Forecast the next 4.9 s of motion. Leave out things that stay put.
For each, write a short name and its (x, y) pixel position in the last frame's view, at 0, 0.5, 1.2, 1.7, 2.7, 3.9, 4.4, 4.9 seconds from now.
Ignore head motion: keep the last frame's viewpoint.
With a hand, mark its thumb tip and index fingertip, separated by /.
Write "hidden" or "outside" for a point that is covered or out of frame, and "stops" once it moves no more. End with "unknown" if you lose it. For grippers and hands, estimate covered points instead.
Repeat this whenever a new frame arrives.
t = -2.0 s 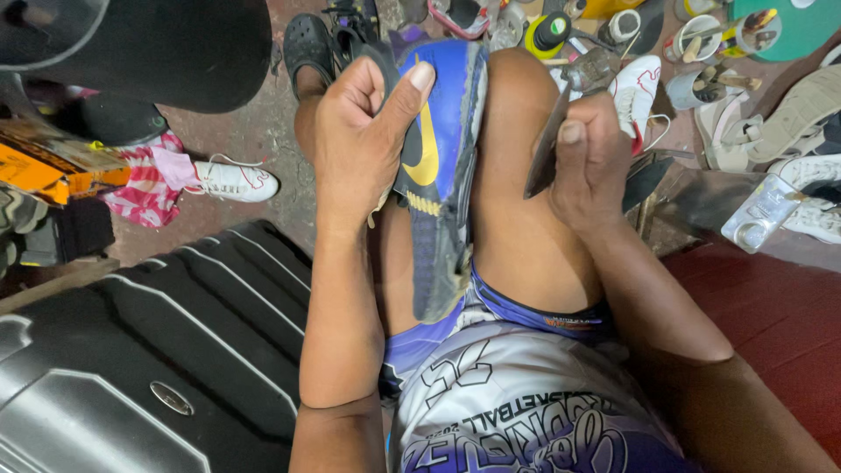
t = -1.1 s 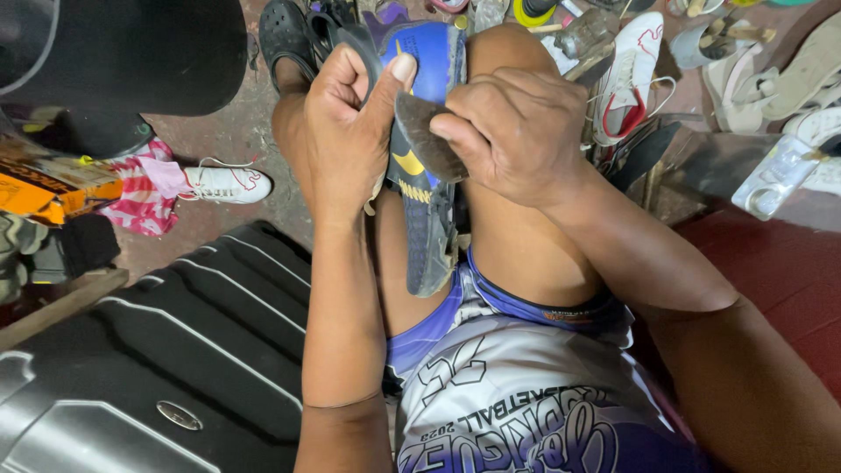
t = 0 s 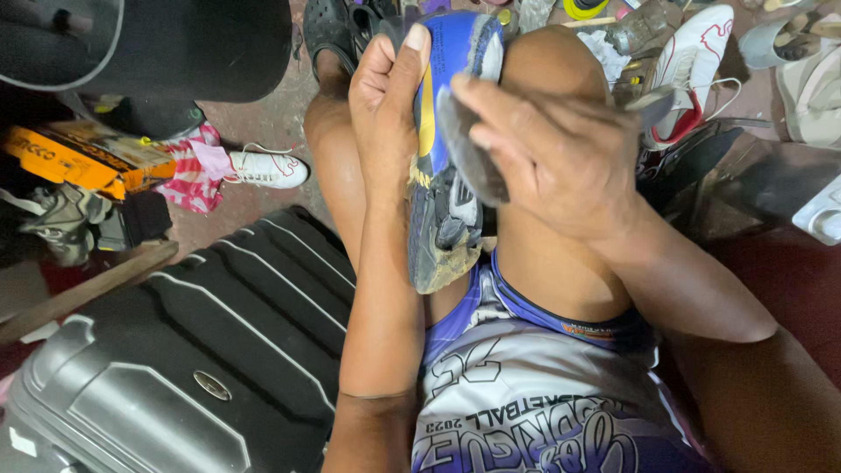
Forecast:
wide curved-blade knife: (467, 147) (436, 125) (454, 160) (442, 142) (448, 151) (451, 173) (438, 158) (457, 184)
left hand: (409, 31)/(408, 70) (414, 34)/(413, 73) (416, 34)/(427, 56) (427, 36)/(431, 61) (434, 35)/(444, 51) (432, 39)/(437, 70) (425, 42)/(421, 85) (422, 48)/(423, 72)
right hand: (473, 135)/(466, 89) (458, 115)/(435, 70) (471, 151)/(445, 119) (468, 124)/(434, 90) (469, 135)/(432, 105) (465, 145)/(442, 124) (454, 133)/(420, 106) (464, 167)/(429, 142)

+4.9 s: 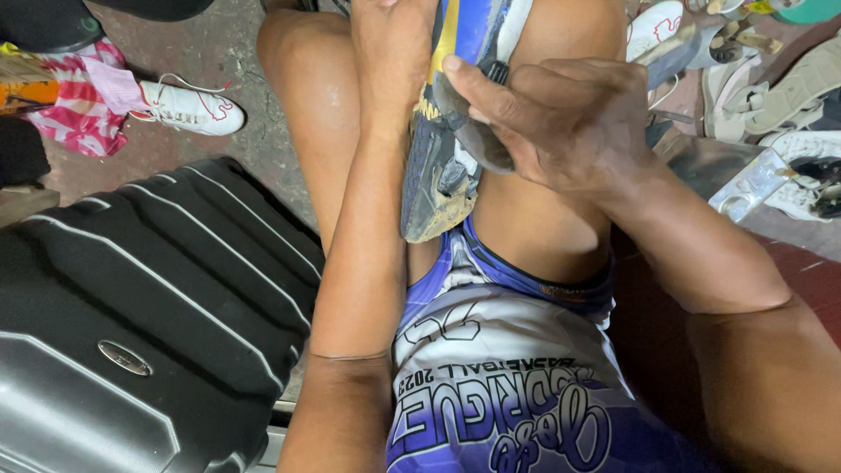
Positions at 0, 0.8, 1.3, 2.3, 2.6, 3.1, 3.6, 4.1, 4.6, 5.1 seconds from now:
blue and black sneaker with yellow swoosh: (444, 121) (441, 115) (445, 110) (439, 104) (441, 103) (439, 100) (412, 102) (430, 97) (433, 110) (428, 123)
wide curved-blade knife: (473, 129) (459, 100) (476, 140) (636, 80) (532, 108) (556, 89) (548, 129) (501, 114) (515, 103) (504, 114)
left hand: outside/(424, 7) outside/(427, 13) outside/(423, 1) outside outside outside outside outside outside outside
right hand: (477, 112)/(455, 71) (474, 77)/(452, 38) (487, 109)/(466, 81) (569, 71)/(612, 15) (466, 148)/(505, 89) (483, 150)/(515, 121) (490, 175)/(512, 142) (453, 140)/(477, 101) (471, 133)/(487, 108) (454, 145)/(478, 124)

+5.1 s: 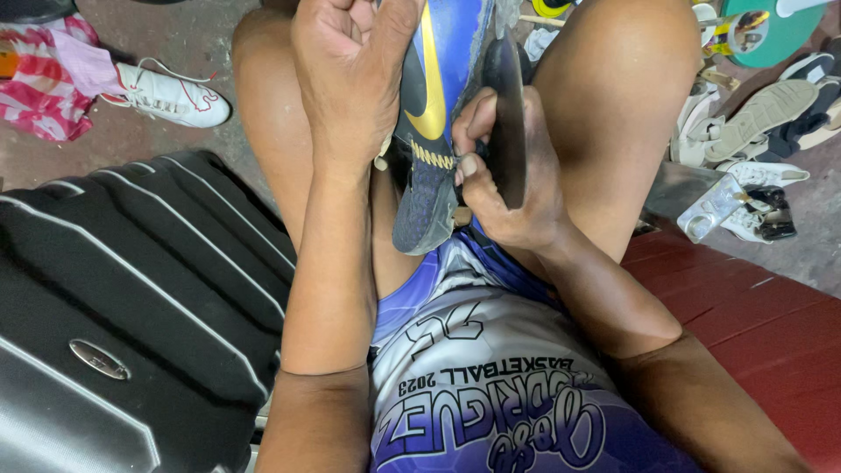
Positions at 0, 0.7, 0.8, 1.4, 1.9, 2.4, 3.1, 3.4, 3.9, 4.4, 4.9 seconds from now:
blue and black sneaker with yellow swoosh: (432, 131) (427, 133) (426, 133) (422, 136) (423, 138) (438, 134) (438, 132) (436, 133) (426, 147) (415, 155) (419, 164)
wide curved-blade knife: (509, 129) (511, 120) (491, 104) (461, 88) (467, 87) (473, 89) (476, 86) (474, 94) (471, 104) (447, 139) (440, 143)
left hand: outside outside/(431, 9) outside/(429, 14) outside/(402, 34) outside/(414, 32) outside/(408, 30) outside/(420, 8) outside/(426, 10) (453, 6)/(399, 46) (448, 13)/(391, 52) (460, 26)/(400, 62)
right hand: (457, 155)/(482, 137) (508, 118)/(502, 76) (502, 117)/(507, 64) (451, 157)/(490, 27) (443, 159)/(494, 47) (458, 166)/(487, 46) (477, 160)/(481, 53) (470, 162)/(477, 54) (450, 141)/(490, 55) (443, 168)/(448, 96) (449, 171)/(449, 105)

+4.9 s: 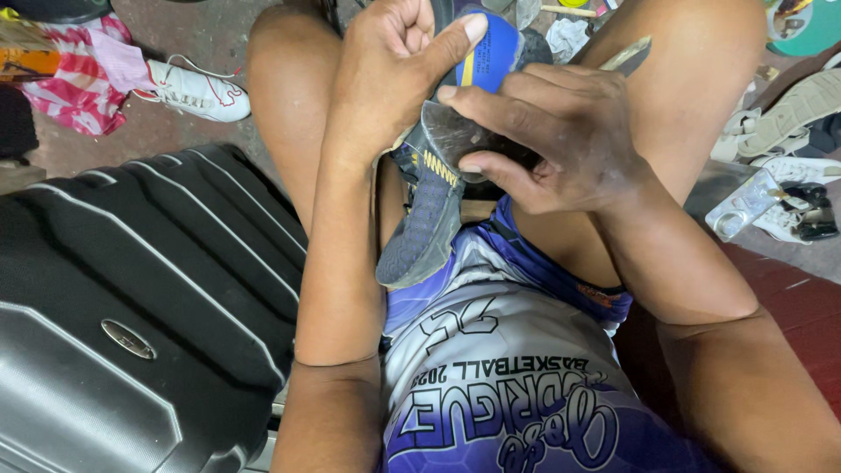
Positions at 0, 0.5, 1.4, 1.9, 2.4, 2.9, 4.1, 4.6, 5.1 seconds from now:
blue and black sneaker with yellow swoosh: (434, 158) (433, 146) (427, 154) (401, 118) (334, 115) (327, 102) (498, 27) (483, 37) (483, 62)
wide curved-blade knife: (453, 135) (457, 156) (453, 151) (580, 65) (518, 184) (523, 166) (591, 169) (626, 86) (521, 6)
left hand: (476, 19)/(416, 56) (477, 10)/(446, 41) (463, 14)/(424, 45) outside outside outside outside outside outside
right hand: (463, 163)/(463, 97) (468, 181)/(447, 128) (468, 182)/(449, 128) outside/(522, 27) (568, 113)/(462, 148) (492, 187)/(476, 162) (638, 173)/(571, 86) (654, 67)/(615, 31) outside

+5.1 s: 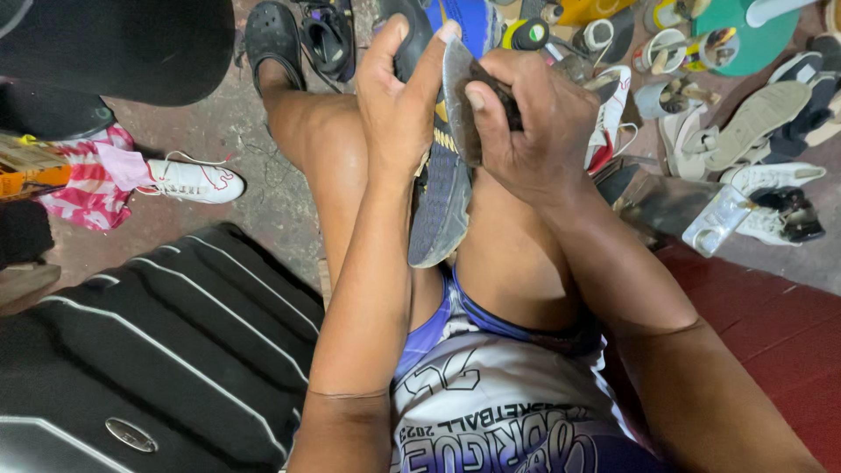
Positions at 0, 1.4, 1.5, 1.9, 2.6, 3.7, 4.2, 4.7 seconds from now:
blue and black sneaker with yellow swoosh: (442, 142) (444, 156) (441, 155) (445, 155) (447, 162) (444, 163) (446, 147) (447, 133)
wide curved-blade knife: (461, 102) (452, 125) (455, 136) (463, 145) (471, 154) (460, 151) (467, 169) (481, 174)
left hand: (450, 27)/(426, 59) (444, 28)/(432, 48) (441, 29)/(437, 40) (442, 35)/(440, 38) (449, 41)/(423, 44) (448, 40)/(422, 59) unknown
right hand: (468, 83)/(489, 64) (456, 125)/(486, 101) (458, 135)/(485, 112) (463, 136)/(487, 119) (479, 150)/(484, 119) (465, 132)/(451, 106) (481, 156)/(453, 139) (495, 174)/(496, 142)

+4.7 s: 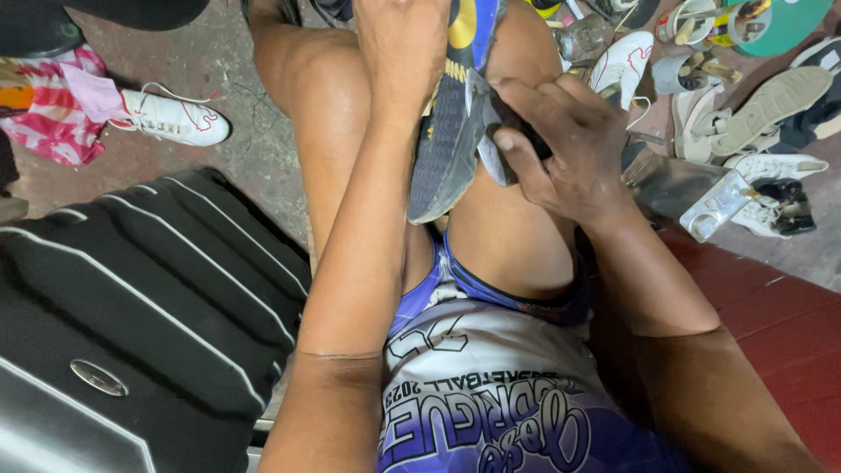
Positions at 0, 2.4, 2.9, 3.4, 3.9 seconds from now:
wide curved-blade knife: (489, 129) (476, 45) (463, 69) (465, 78) (465, 87)
right hand: (504, 130)/(509, 94) (516, 42)/(516, 52) (494, 72)/(504, 83) (499, 76)/(505, 90) (493, 86)/(507, 87)

